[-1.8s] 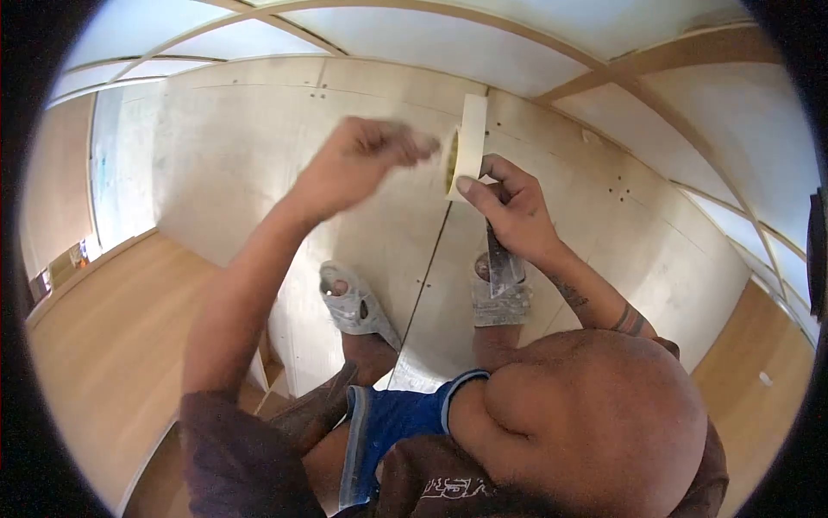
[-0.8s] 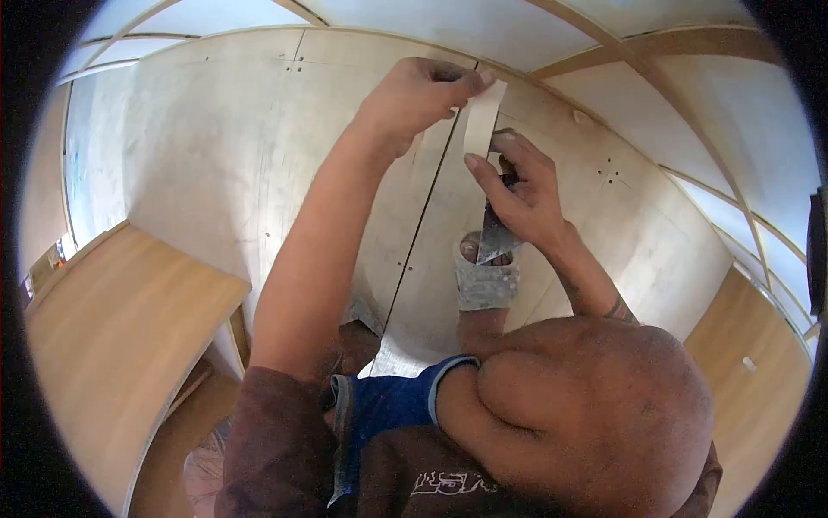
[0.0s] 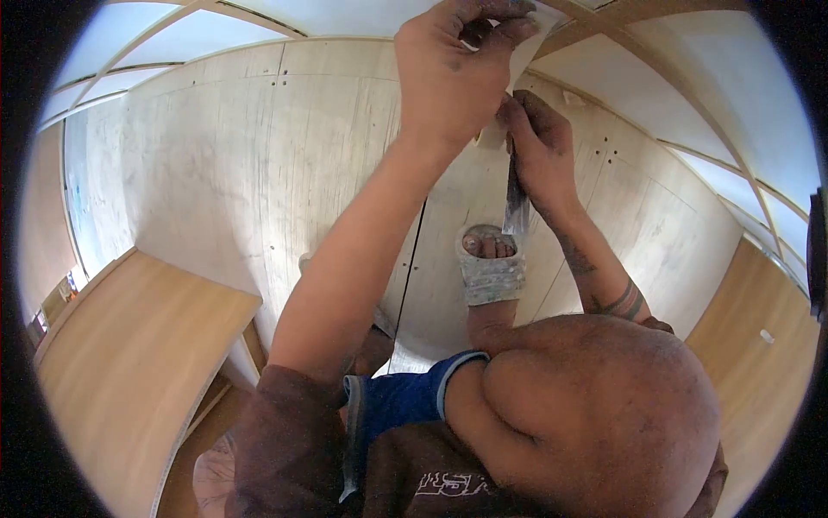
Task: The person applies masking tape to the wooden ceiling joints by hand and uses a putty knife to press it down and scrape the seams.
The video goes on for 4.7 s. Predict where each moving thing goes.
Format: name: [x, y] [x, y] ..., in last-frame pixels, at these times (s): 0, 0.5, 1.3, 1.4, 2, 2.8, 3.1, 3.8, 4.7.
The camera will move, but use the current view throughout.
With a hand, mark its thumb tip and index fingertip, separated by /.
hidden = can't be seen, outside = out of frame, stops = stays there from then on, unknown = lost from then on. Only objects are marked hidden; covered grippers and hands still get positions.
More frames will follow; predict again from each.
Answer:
roll of cream masking tape: [493, 128] [514, 122] hidden hidden hidden hidden hidden [507, 88] [502, 92]
metal putty knife: [516, 199] [520, 196] [517, 191] [516, 190] [515, 186] [513, 161] [512, 155] [533, 144] [527, 152]
left hand: [530, 25]/[523, 18] [526, 23]/[527, 13] [530, 19]/[535, 9] [529, 18]/[534, 8] [538, 13]/[536, 5] [538, 17]/[533, 0] [520, 13]/outside [528, 12]/[511, 8] [525, 20]/[507, 15]
right hand: [499, 96]/[496, 115] [509, 90]/[501, 107] [513, 87]/[500, 94] [512, 88]/[500, 93] [512, 83]/[501, 86] [517, 59]/[512, 85] [519, 50]/[511, 79] [517, 50]/[517, 62] [521, 49]/[516, 62]

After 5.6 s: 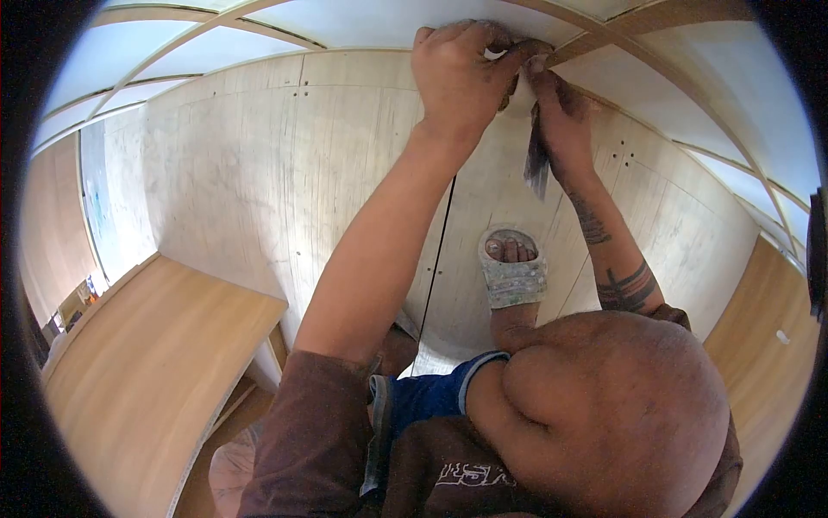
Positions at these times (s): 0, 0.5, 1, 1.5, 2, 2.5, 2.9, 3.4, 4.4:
roll of cream masking tape: [516, 101] [515, 109] [506, 118] [499, 144] [504, 121] [506, 121] [508, 119] [501, 135] [508, 121]
metal putty knife: [536, 161] [511, 199] [530, 157] [525, 196] [527, 165] [533, 163] [536, 159] [529, 175] [535, 156]
left hand: [528, 49]/[506, 46] [537, 48]/[507, 41] [530, 55]/[503, 47] [530, 77]/[493, 65] [529, 53]/[497, 50] [533, 54]/[502, 49] [531, 52]/[502, 49] [521, 70]/[499, 67] [528, 56]/[514, 53]
right hand: [527, 70]/[526, 74] [515, 110]/[508, 126] [519, 73]/[514, 84] [511, 112]/[506, 125] [514, 81]/[513, 105] [517, 81]/[514, 97] [518, 76]/[517, 78] [508, 94]/[507, 113] [521, 77]/[516, 84]

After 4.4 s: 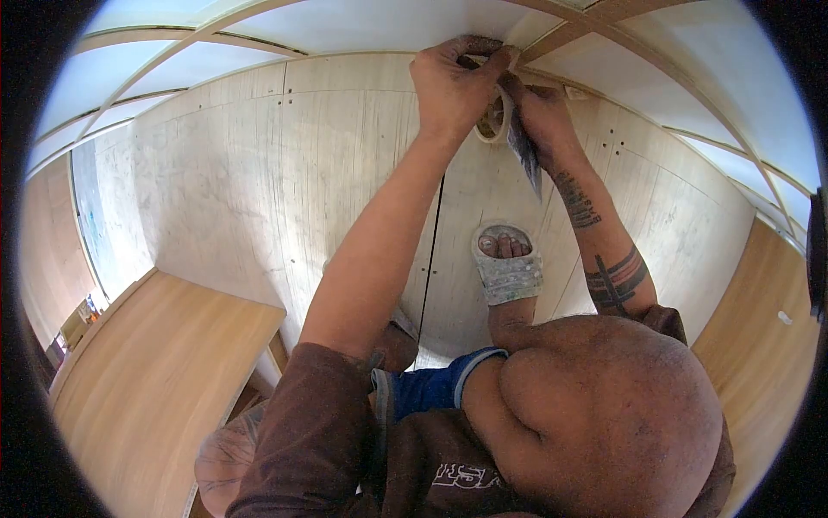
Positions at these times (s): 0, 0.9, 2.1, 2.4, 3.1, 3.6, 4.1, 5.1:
metal putty knife: [524, 150] [525, 149] [527, 143] [525, 139] [526, 143] [526, 182] [548, 139] [533, 186]
left hand: [511, 49]/[496, 47] [515, 48]/[496, 45] [527, 29]/[498, 24] [508, 45]/[483, 42] [508, 53]/[479, 48] [507, 53]/[480, 49] [504, 58]/[481, 53] [496, 58]/[473, 60]
right hand: [505, 71]/[501, 78] [506, 69]/[503, 74] [502, 65]/[509, 66] [501, 59]/[501, 67] [507, 65]/[504, 72] [501, 95]/[508, 108] [504, 73]/[497, 81] [497, 95]/[509, 111]

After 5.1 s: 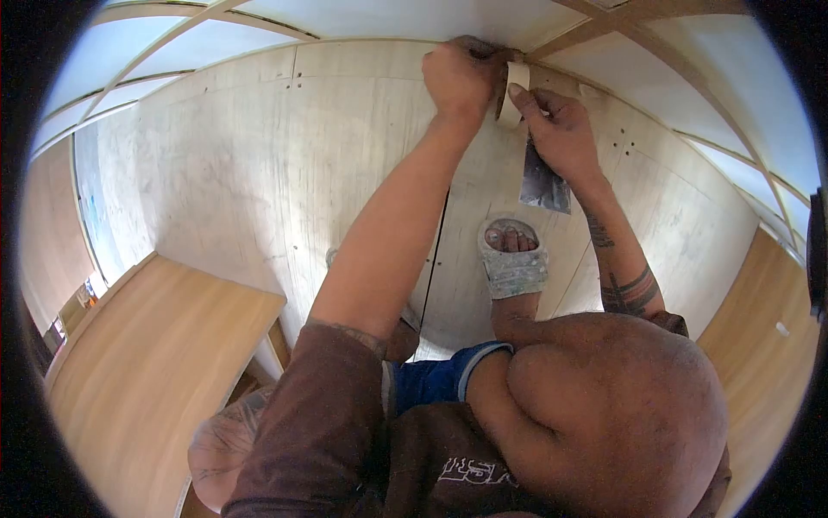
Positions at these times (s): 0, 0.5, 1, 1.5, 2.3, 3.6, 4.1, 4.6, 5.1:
roll of cream masking tape: [511, 96] [511, 98] [509, 92] [510, 98] [513, 118] [506, 110] [514, 109] [508, 106] [505, 102]
metal putty knife: [545, 180] [535, 185] [534, 186] [534, 189] [545, 170] [611, 229] [511, 50] [486, 47] [481, 47]
left hand: [512, 51]/[488, 51] [514, 54]/[491, 49] [527, 41]/[502, 35] [516, 51]/[484, 49] [524, 57]/[504, 46] [517, 120]/[520, 134] [529, 129]/[521, 120] [530, 133]/[513, 107] [527, 131]/[510, 106]
right hand: [513, 87]/[523, 104] [511, 96]/[518, 110] [504, 98]/[513, 110] [510, 101]/[517, 114] [514, 84]/[526, 119] [574, 171]/[587, 177] [541, 66]/[540, 46] [513, 60]/[512, 41] [507, 65]/[512, 51]

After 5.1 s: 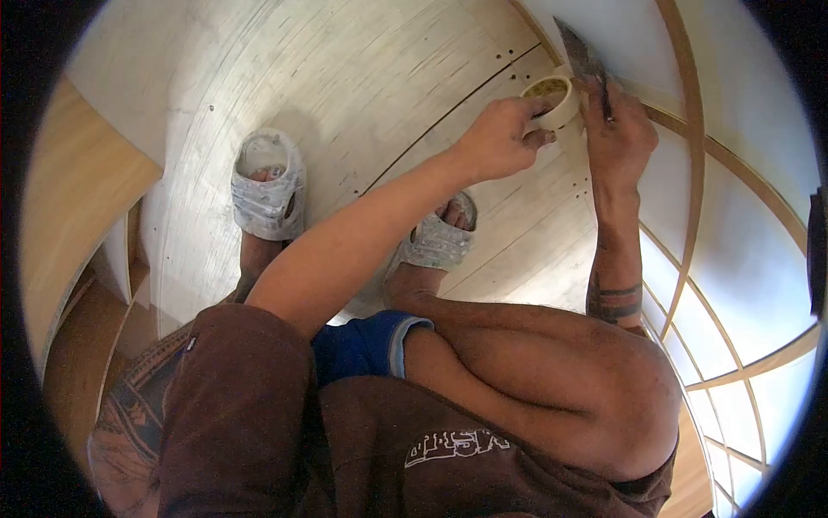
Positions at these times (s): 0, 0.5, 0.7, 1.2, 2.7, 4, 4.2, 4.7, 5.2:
roll of cream masking tape: [550, 104] [547, 101] [542, 103] [544, 105] [546, 104] [456, 17] [462, 18] [515, 71] [539, 81]
metal putty knife: [581, 58] [575, 56] [579, 56] [569, 52] [570, 53] [516, 157] [507, 161] [529, 187] [524, 190]
left hand: [554, 138]/[547, 108] [551, 132]/[543, 104] [549, 134]/[542, 109] [550, 138]/[543, 113] [556, 136]/[548, 110] [439, 33]/[452, 36] [457, 41]/[465, 33] [510, 102]/[518, 88] [479, 41]/[479, 9]
right hand: [589, 86]/[599, 81] [583, 78]/[593, 76] [584, 77]/[595, 81] [581, 77]/[586, 73] [580, 77]/[584, 71] [545, 145]/[541, 128] [524, 145]/[523, 139] [516, 109]/[532, 84] [530, 116]/[535, 97]

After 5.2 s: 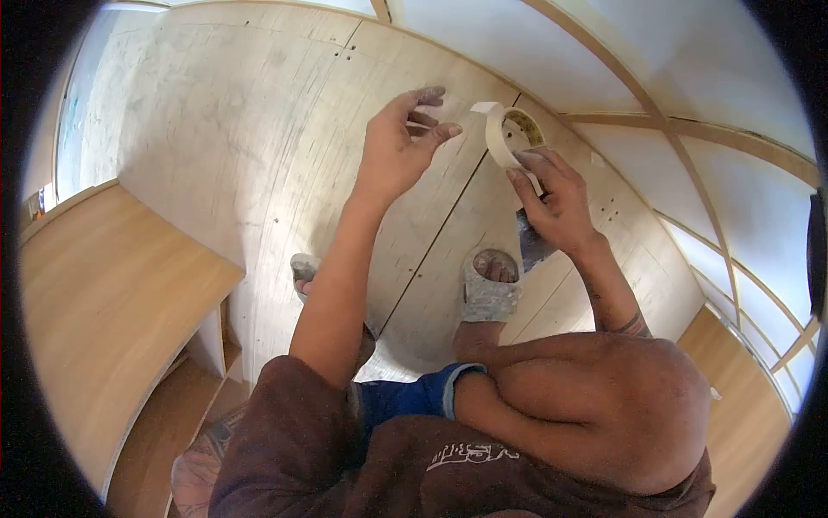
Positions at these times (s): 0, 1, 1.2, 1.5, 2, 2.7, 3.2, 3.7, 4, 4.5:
roll of cream masking tape: [515, 137] [511, 143] [533, 153] [558, 164] [568, 146] [566, 144] [566, 145] [567, 146] [561, 140] [559, 143]
metal putty knife: [533, 241] [525, 237] [548, 245] [559, 245] [547, 213] [544, 210] [543, 210] [541, 211] [535, 205] [533, 210]
left hand: [451, 125]/[440, 94] [418, 84]/[428, 76] [390, 61]/[396, 52] [364, 39]/[363, 32] [395, 23]/[389, 17] [397, 29]/[384, 26] [393, 26]/[381, 25] [386, 25]/[371, 27] [426, 43]/[409, 35] [427, 43]/[412, 28]
right hand: [518, 173]/[517, 153] [500, 171]/[514, 163] [519, 181]/[536, 175] [544, 190]/[556, 187] [549, 151]/[561, 162] [545, 148]/[559, 158] [545, 147]/[559, 156] [545, 145]/[561, 160] [542, 132]/[556, 147] [541, 137]/[557, 163]

